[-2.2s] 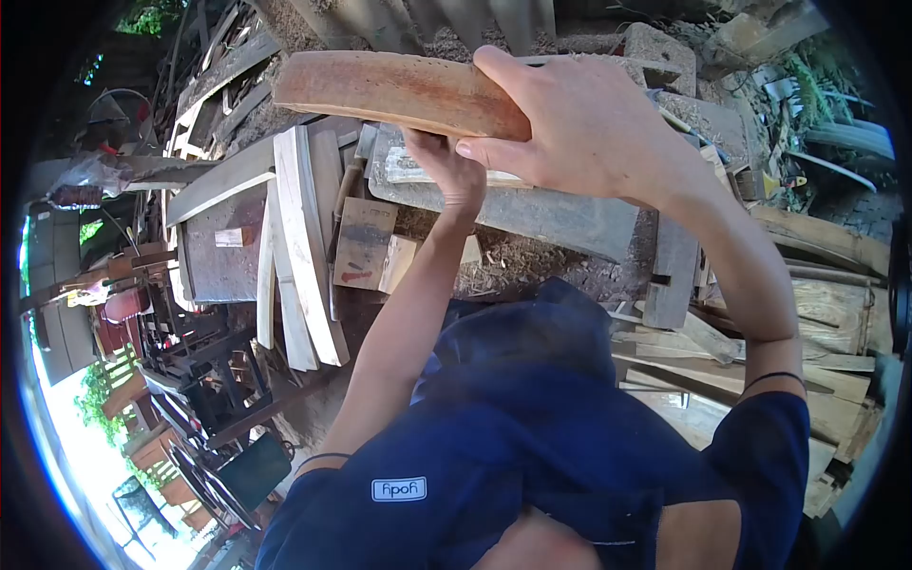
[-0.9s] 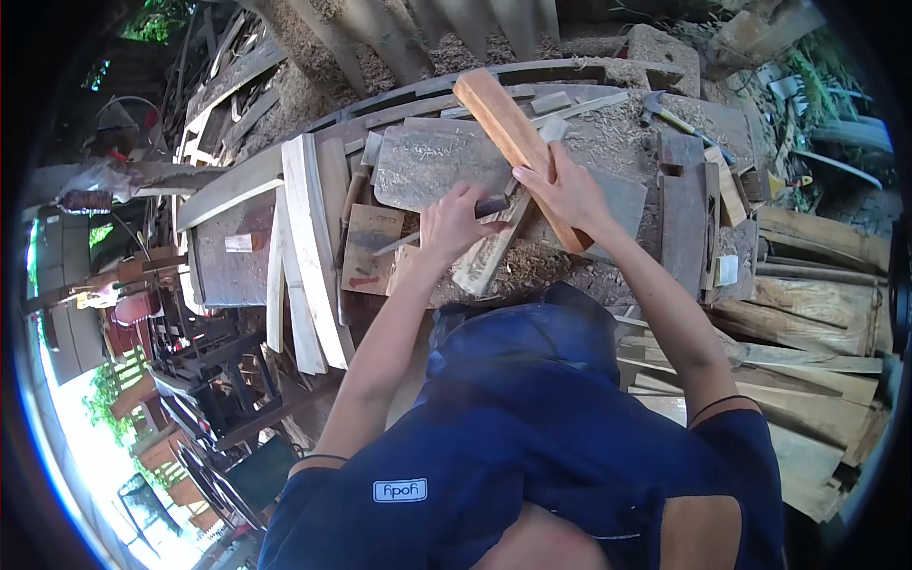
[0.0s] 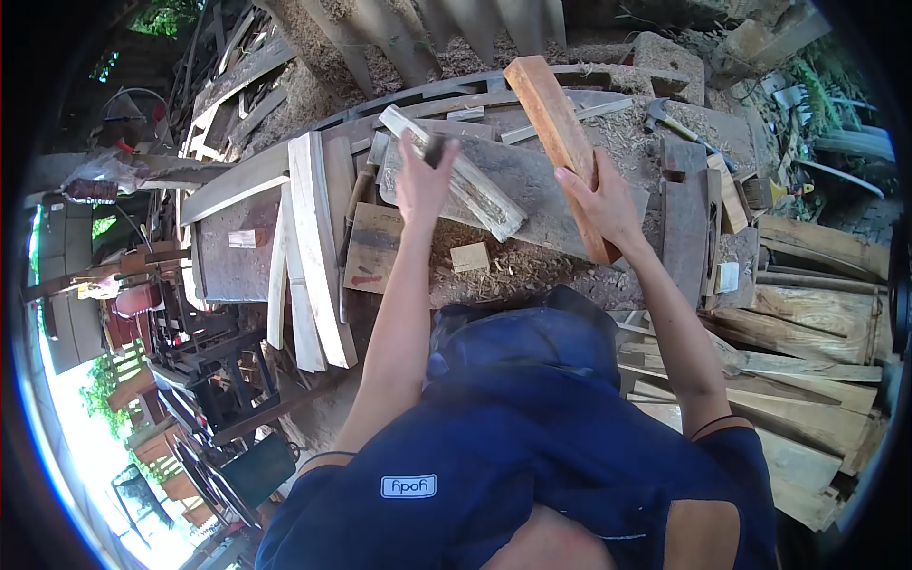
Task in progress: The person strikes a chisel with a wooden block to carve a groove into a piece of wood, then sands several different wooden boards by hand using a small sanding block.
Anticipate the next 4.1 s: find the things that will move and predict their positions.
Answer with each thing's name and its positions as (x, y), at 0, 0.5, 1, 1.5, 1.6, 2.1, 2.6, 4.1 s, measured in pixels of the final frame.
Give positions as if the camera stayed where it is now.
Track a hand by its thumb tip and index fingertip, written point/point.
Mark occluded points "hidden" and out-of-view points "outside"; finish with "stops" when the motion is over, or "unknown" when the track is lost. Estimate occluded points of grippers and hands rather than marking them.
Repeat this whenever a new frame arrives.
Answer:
orange-brown wooden striking block: (564, 154) (565, 158) (563, 167) (590, 132) (673, 144) (521, 182) (533, 170) (555, 177)
chisel with dark wooden handle: (430, 151) (396, 143) (387, 165) (490, 197) (493, 199) (479, 196) (373, 164) (354, 163)
left hand: (457, 146)/(407, 133) (375, 108)/(397, 136) (372, 122)/(386, 158) (523, 176)/(502, 188) (522, 179)/(502, 190) (511, 182)/(495, 169) (374, 122)/(384, 145) (346, 123)/(357, 150)
right hand: (559, 171)/(585, 166) (560, 178)/(584, 173) (557, 187)/(583, 180) (581, 194)/(596, 161) (599, 233)/(593, 178) (539, 259)/(552, 200) (533, 227)/(552, 185) (550, 222)/(562, 183)

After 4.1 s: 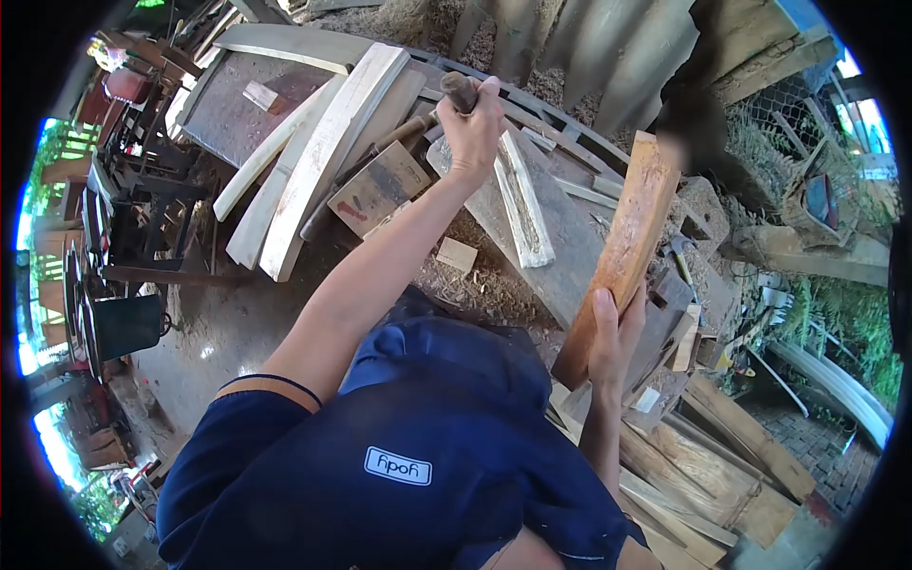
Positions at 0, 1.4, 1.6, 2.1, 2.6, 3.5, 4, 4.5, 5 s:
orange-brown wooden striking block: (624, 256) (621, 242) (621, 246) (729, 256) (593, 224) (717, 239) (610, 221) (600, 240) (650, 236)
chisel with dark wooden handle: (470, 114) (472, 115) (467, 108) (529, 152) (537, 186) (548, 169) (552, 192) (457, 120) (549, 180)
left hand: (494, 78)/(484, 107) (497, 76)/(489, 105) (492, 70)/(481, 102) (568, 133)/(549, 153) (576, 168)/(566, 174) (586, 158)/(577, 160) (592, 183)/(582, 184) (473, 77)/(465, 105) (586, 172)/(575, 173)
right hand: (604, 287)/(620, 262) (596, 284)/(617, 264) (594, 286)/(615, 263) (632, 291)/(654, 249) (570, 275)/(598, 250) (629, 288)/(652, 243) (603, 276)/(637, 247) (575, 279)/(605, 259) (616, 283)/(642, 260)

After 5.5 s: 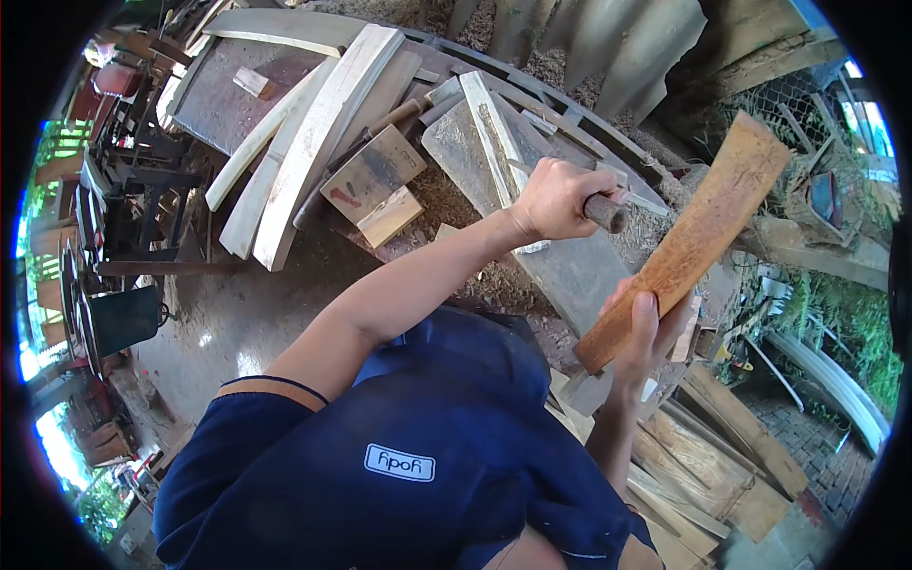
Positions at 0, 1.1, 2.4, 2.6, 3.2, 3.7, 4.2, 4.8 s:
orange-brown wooden striking block: (690, 245) (604, 214) (633, 237) (649, 231) (623, 239) (619, 241) (681, 192) (561, 169)
chisel with dark wooden handle: (574, 198) (536, 165) (558, 195) (555, 197) (478, 103) (493, 121) (492, 127) (456, 114)
left hand: (600, 214)/(612, 193) (584, 165)/(568, 162) (587, 207)/(593, 192) (593, 198)/(580, 195) (518, 70)/(500, 104) (538, 103)/(517, 123) (534, 110)/(519, 137) (480, 85)/(488, 107)
right hand: (643, 294)/(677, 257) (579, 270)/(613, 247) (600, 289)/(634, 252) (598, 298)/(629, 258) (592, 284)/(620, 258) (589, 282)/(615, 260) (615, 260)/(649, 203) (546, 218)/(584, 192)

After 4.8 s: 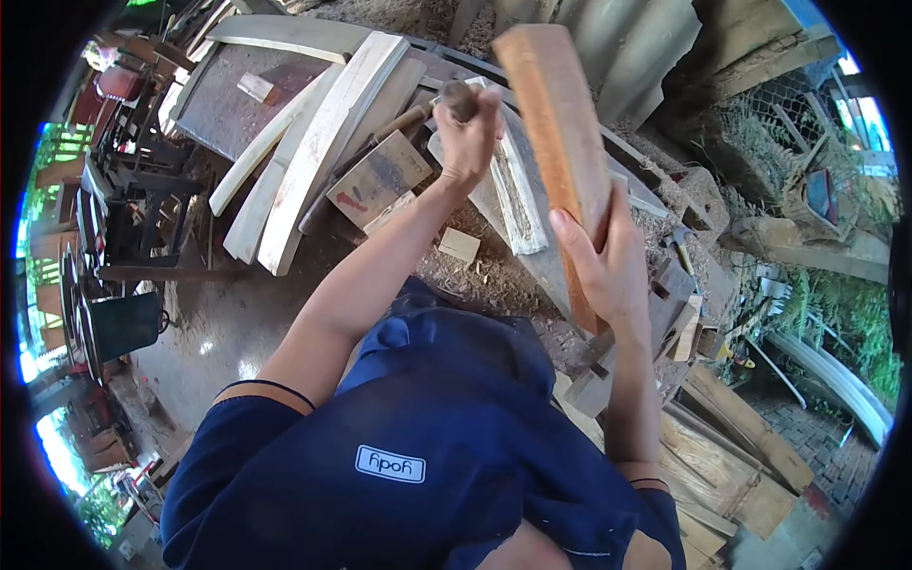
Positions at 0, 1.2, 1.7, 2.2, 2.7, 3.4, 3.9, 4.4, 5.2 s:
orange-brown wooden striking block: (570, 168) (597, 176) (589, 204) (599, 218) (667, 195) (613, 223) (597, 204) (615, 216) (742, 296)
chisel with dark wooden handle: (467, 117) (523, 169) (428, 108) (478, 122) (534, 181) (484, 108) (540, 177) (505, 132) (549, 197)
left hand: (491, 90)/(498, 110) (563, 145)/(543, 162) (425, 63)/(431, 90) (512, 86)/(502, 108) (580, 173)/(551, 182) (522, 75)/(508, 113) (590, 162)/(566, 175) (538, 100)/(534, 131) (594, 184)/(569, 196)
right hand: (557, 214)/(591, 190) (573, 248)/(617, 208) (573, 247)/(602, 230) (583, 259)/(609, 237) (605, 266)/(648, 231) (591, 263)/(615, 241) (595, 270)/(624, 228) (591, 259)/(615, 242) (627, 310)/(651, 258)

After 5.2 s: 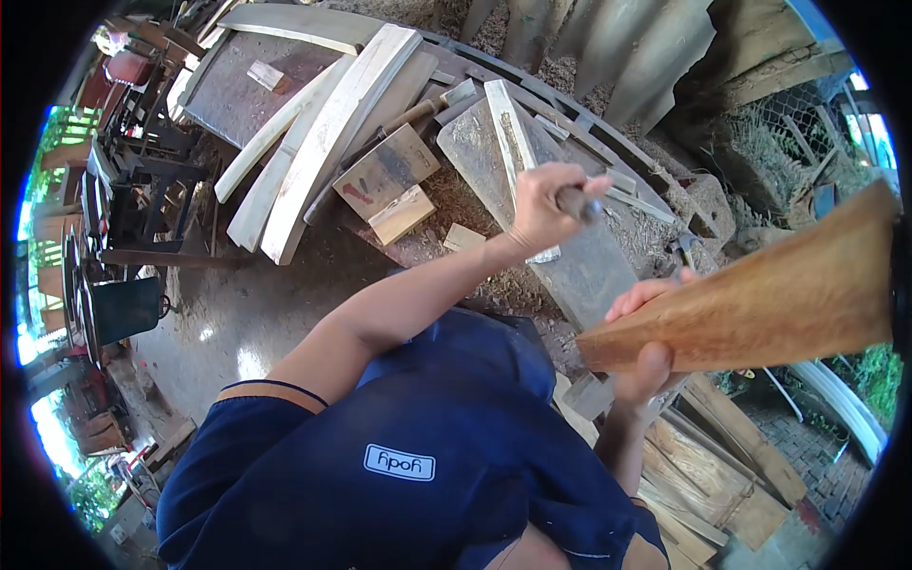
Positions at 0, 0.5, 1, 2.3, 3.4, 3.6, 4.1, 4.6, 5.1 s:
orange-brown wooden striking block: (748, 306) (609, 239) (643, 249) (628, 241) (621, 217) (640, 228) (638, 241) (634, 238) (622, 163)
chisel with dark wooden handle: (559, 197) (548, 208) (502, 106) (469, 94) (552, 145) (502, 97) (516, 109) (519, 120) (541, 151)
left hand: (604, 186)/(578, 197) (593, 195)/(572, 205) (534, 70)/(522, 109) (489, 50)/(485, 81) (594, 128)/(574, 147) (536, 62)/(524, 100) (560, 85)/(538, 117) (559, 98)/(532, 125) (591, 147)/(577, 149)
right hand: (633, 315)/(659, 263) (580, 293)/(611, 268) (610, 291)/(636, 266) (601, 280)/(629, 264) (591, 265)/(627, 242) (612, 268)/(636, 249) (611, 277)/(635, 258) (607, 275)/(632, 256) (584, 226)/(643, 184)

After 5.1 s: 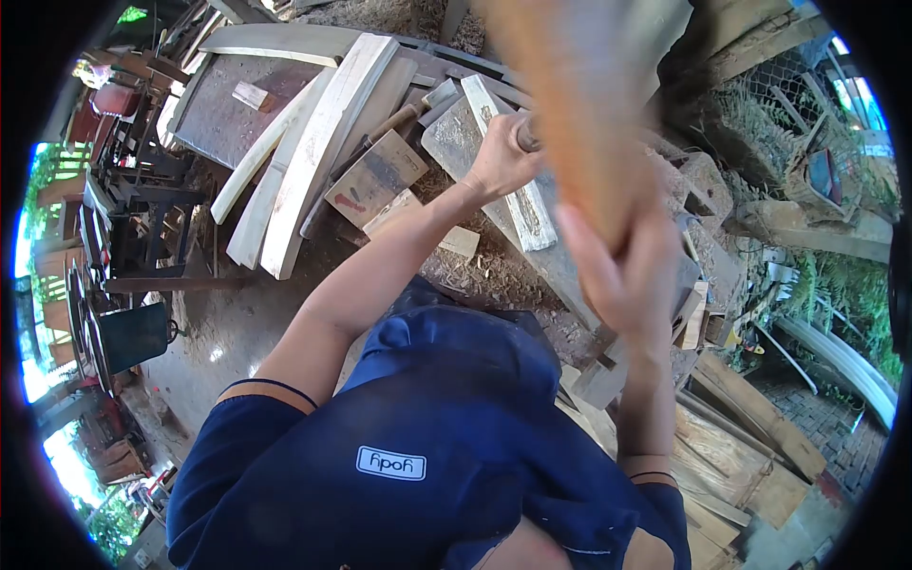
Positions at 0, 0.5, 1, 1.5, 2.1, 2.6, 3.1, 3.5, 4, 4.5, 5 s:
orange-brown wooden striking block: (591, 142) (570, 160) (585, 196) (536, 134) (575, 166) (585, 215) (616, 224) (665, 235) (661, 227) (589, 239) (585, 252)
chisel with dark wooden handle: (519, 142) (452, 114) (452, 119) (511, 166) (494, 120) (454, 92) (538, 149) (557, 215) (545, 203) (540, 192) (550, 245)
left hand: (567, 132)/(554, 137) (472, 79)/(475, 103) (479, 78)/(475, 121) (537, 139)/(532, 154) (522, 95)/(517, 116) (465, 64)/(468, 73) (574, 160)/(556, 146) (586, 228)/(581, 217) (573, 212)/(570, 197) (568, 192)/(572, 191) (563, 262)/(576, 263)
right hand: (558, 210)/(616, 162) (560, 214)/(597, 184) (572, 233)/(605, 216) (536, 208)/(593, 157) (558, 221)/(598, 190) (567, 255)/(604, 233) (592, 257)/(620, 240) (645, 262)/(663, 244) (575, 299)/(618, 262) (576, 267)/(603, 261) (617, 258)/(620, 243)

